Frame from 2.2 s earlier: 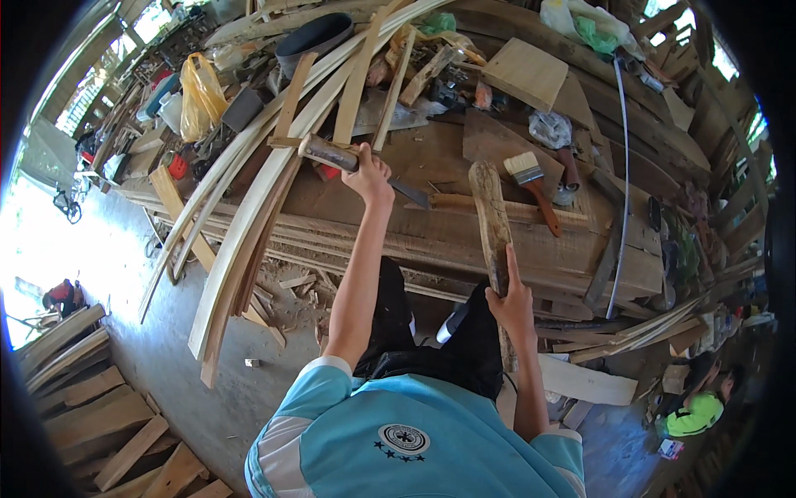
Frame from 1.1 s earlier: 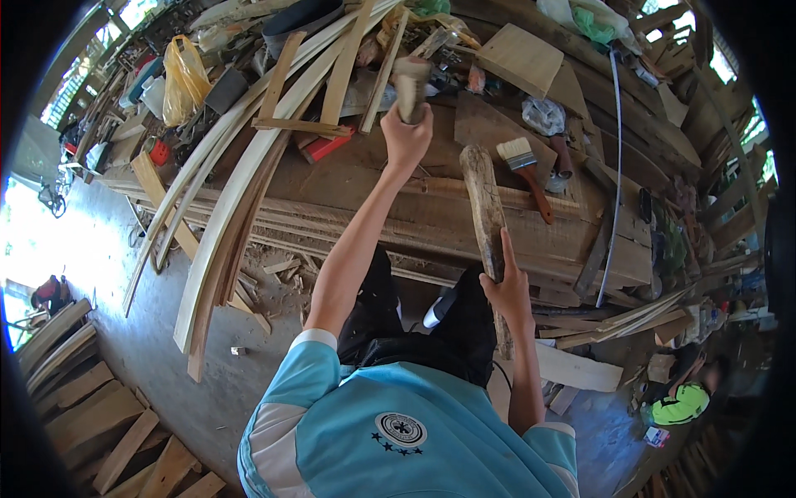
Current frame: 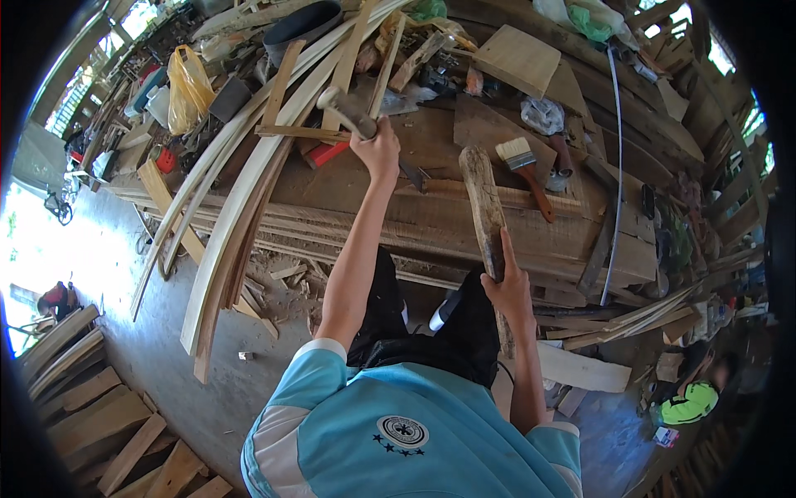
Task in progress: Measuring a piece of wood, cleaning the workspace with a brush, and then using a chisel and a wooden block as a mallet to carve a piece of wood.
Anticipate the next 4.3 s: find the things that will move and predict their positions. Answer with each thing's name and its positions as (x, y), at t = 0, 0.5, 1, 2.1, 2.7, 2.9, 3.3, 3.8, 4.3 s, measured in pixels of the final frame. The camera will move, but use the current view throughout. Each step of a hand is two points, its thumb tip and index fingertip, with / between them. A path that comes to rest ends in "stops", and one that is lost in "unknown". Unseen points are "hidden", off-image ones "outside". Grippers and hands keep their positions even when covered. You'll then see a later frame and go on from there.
wooden-handled chisel: (371, 132) (357, 164) (414, 134) (409, 134) (390, 136) (386, 136) (382, 141) (385, 143) (384, 149)
rough wooden club mallet: (490, 237) (490, 237) (487, 237) (448, 137) (433, 110) (408, 69) (444, 68) (414, 107) (388, 114)
left hand: (385, 116)/(380, 129) (362, 139)/(360, 156) (428, 123)/(423, 132) (427, 125)/(422, 123) (404, 128)/(402, 132) (405, 127)/(401, 133) (402, 130)/(399, 144) (401, 131)/(397, 143) (400, 138)/(398, 142)
right hand: (488, 277)/(509, 228) (487, 278)/(509, 228) (484, 279)/(508, 229) (503, 190)/(457, 77) (508, 163)/(421, 91) (484, 139)/(377, 64) (488, 150)/(420, 60) (488, 136)/(437, 58) (479, 149)/(407, 73)

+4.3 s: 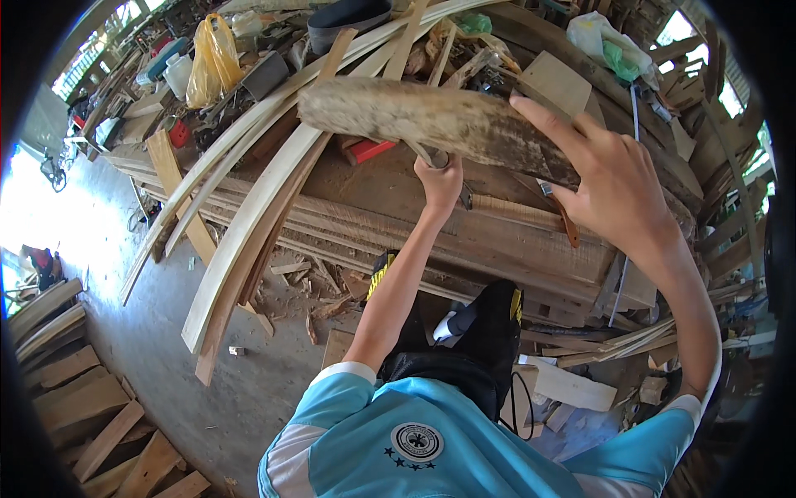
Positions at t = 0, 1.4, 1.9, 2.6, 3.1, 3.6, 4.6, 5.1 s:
wooden-handled chisel: (435, 157) (437, 159) (435, 165) (505, 138) (497, 135) (503, 141) (448, 161) (457, 159)
rough wooden club mallet: (491, 131) (506, 138) (537, 260) (524, 262) stops
left hand: (453, 148)/(450, 152) (457, 153)/(454, 166) (454, 152)/(450, 165) (519, 132)/(510, 128) (516, 132)/(507, 125) (523, 144)/(514, 147) (463, 145)/(455, 146) (472, 151)/(468, 148)
right hand: (564, 182)/(528, 99) (576, 203)/(522, 111) (531, 304)/(562, 266) (516, 303)/(545, 271) stops

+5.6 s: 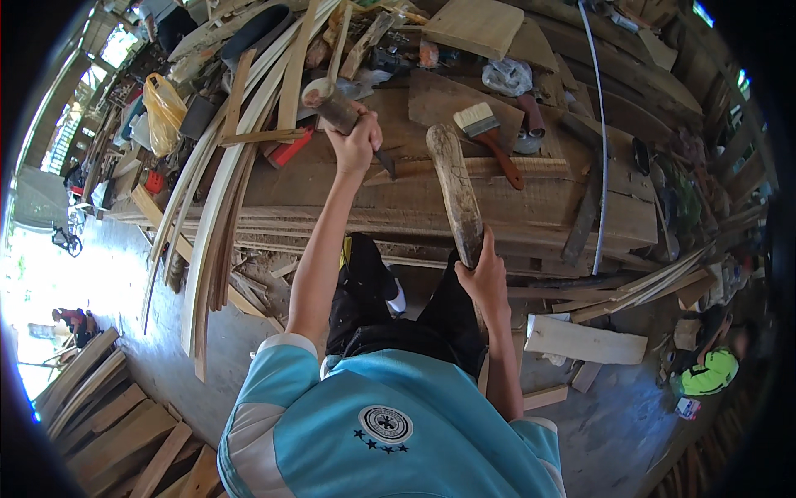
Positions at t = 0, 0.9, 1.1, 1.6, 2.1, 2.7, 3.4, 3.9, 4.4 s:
wooden-handled chisel: (352, 126) (421, 113) (415, 114) (397, 114) (405, 118) (417, 125) (395, 124) (455, 166) (430, 133)
rough wooden club mallet: (461, 215) (545, 139) (506, 167) (490, 189) (516, 172) (587, 152) (527, 149) (469, 226) (471, 229)
long narrow wood workpiece: (478, 167) (478, 167) (478, 167) (478, 167) (478, 167) (478, 167) (478, 167) (474, 178) (462, 188)
left hand: (372, 113)/(364, 114) (442, 118)/(435, 118) (434, 116)/(426, 120) (428, 119)/(418, 121) (431, 125)/(421, 128) (439, 132)/(425, 137) (424, 131)/(410, 136) (471, 176)/(471, 162) (446, 149)/(449, 134)
right hand: (463, 263)/(487, 225) (540, 239)/(596, 133) (523, 244)/(579, 147) (504, 274)/(544, 181) (508, 284)/(570, 184) (534, 229)/(602, 127) (513, 224)/(551, 163) (469, 268)/(494, 224) (474, 274)/(496, 231)

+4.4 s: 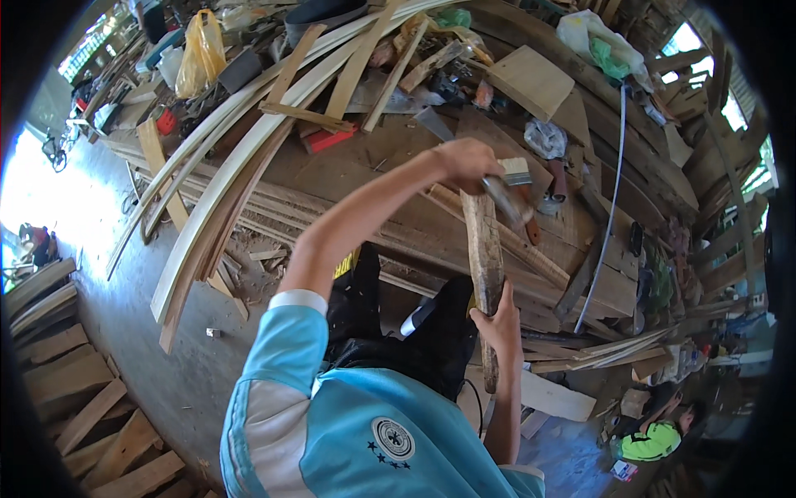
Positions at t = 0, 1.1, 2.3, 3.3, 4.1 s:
wooden-handled chisel: (478, 171) (423, 127) (414, 124) (474, 157) (489, 183)
rough wooden club mallet: (485, 268) (485, 266) (486, 268) (643, 209) (557, 208)
left hand: (487, 190)/(494, 177) (448, 131)/(437, 132) (434, 128)/(427, 125) (488, 170)/(481, 166) (499, 194)/(505, 180)
right hand: (478, 309)/(507, 275) (476, 312)/(505, 280) (475, 311)/(505, 279) (558, 290)/(624, 266) (536, 306)/(597, 262)

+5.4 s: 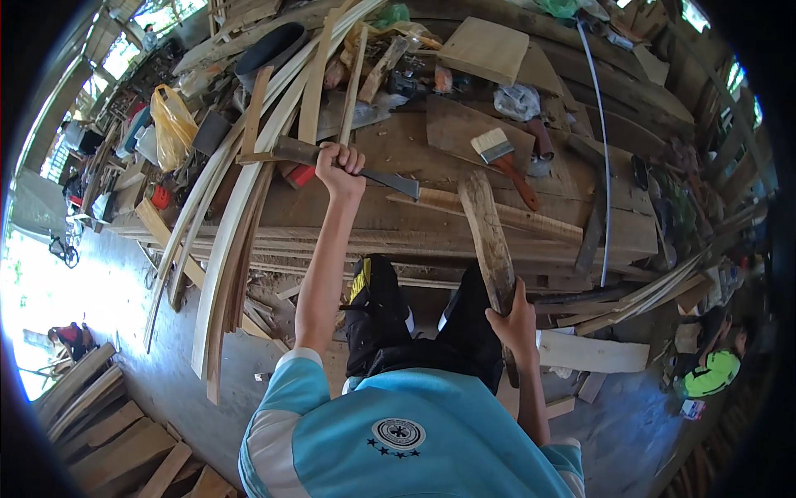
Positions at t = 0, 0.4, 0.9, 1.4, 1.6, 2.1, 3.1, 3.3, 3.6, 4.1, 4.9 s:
wooden-handled chisel: (345, 166) (358, 145) (371, 134) (379, 131) (396, 130) (413, 145) (393, 143) stops
rough wooden club mallet: (494, 259) (490, 260) (487, 261) (484, 261) (483, 261) (490, 261) (545, 115) (473, 134) (473, 93) (413, 76) (435, 67)
left hand: (338, 144)/(335, 150) (365, 120)/(359, 127) (387, 111)/(375, 115) (391, 111)/(372, 103) (414, 111)/(391, 105) (430, 142)/(424, 146) (413, 142)/(406, 153) (419, 143)/(410, 153) (413, 142)/(403, 154) stops
right hand: (491, 309)/(515, 276) (487, 312)/(510, 279) (483, 311)/(507, 281) (481, 310)/(507, 280) (482, 311)/(507, 279) (490, 309)/(513, 275) (537, 167)/(551, 62) (530, 186)/(503, 99) (508, 148)/(487, 54) (483, 112)/(440, 36) (519, 133)/(497, 47)

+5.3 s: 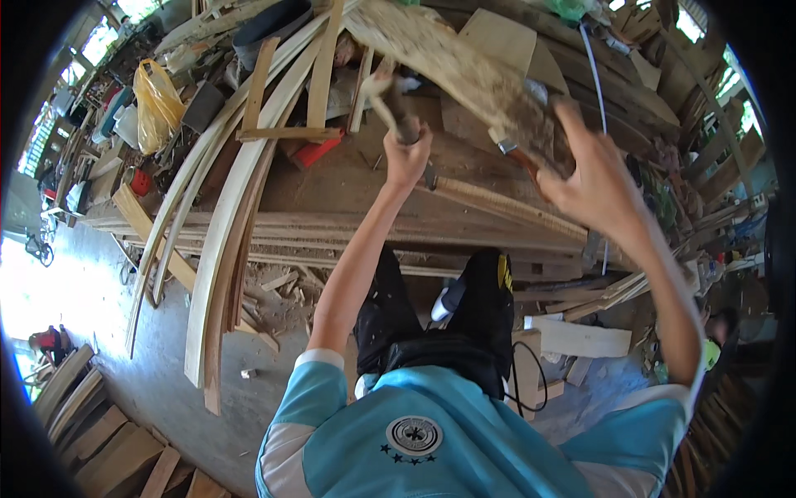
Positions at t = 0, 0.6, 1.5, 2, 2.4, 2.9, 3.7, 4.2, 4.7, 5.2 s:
wooden-handled chisel: (405, 129) (365, 145) (387, 130) (398, 123) (421, 118) (435, 118) (423, 121) (394, 125) stops
rough wooden club mallet: (500, 102) (510, 246) (508, 247) (507, 243) (549, 122) (477, 36) (478, 24) (500, 247) (502, 255) (505, 247)
left hand: (426, 129)/(419, 140) (382, 133)/(374, 138) (408, 122)/(395, 126) (421, 121)/(413, 124) (437, 122)/(428, 129) (450, 124)/(443, 121) (435, 126)/(429, 132) (417, 125)/(411, 127) stops
right hand: (550, 170)/(553, 112) (508, 297)/(534, 267) (506, 295)/(532, 267) (507, 292)/(531, 264) (569, 207)/(594, 149) (560, 103)/(530, 25) (533, 85)/(524, 4) (501, 291)/(527, 249) (497, 301)/(525, 266) (501, 295)/(524, 262)

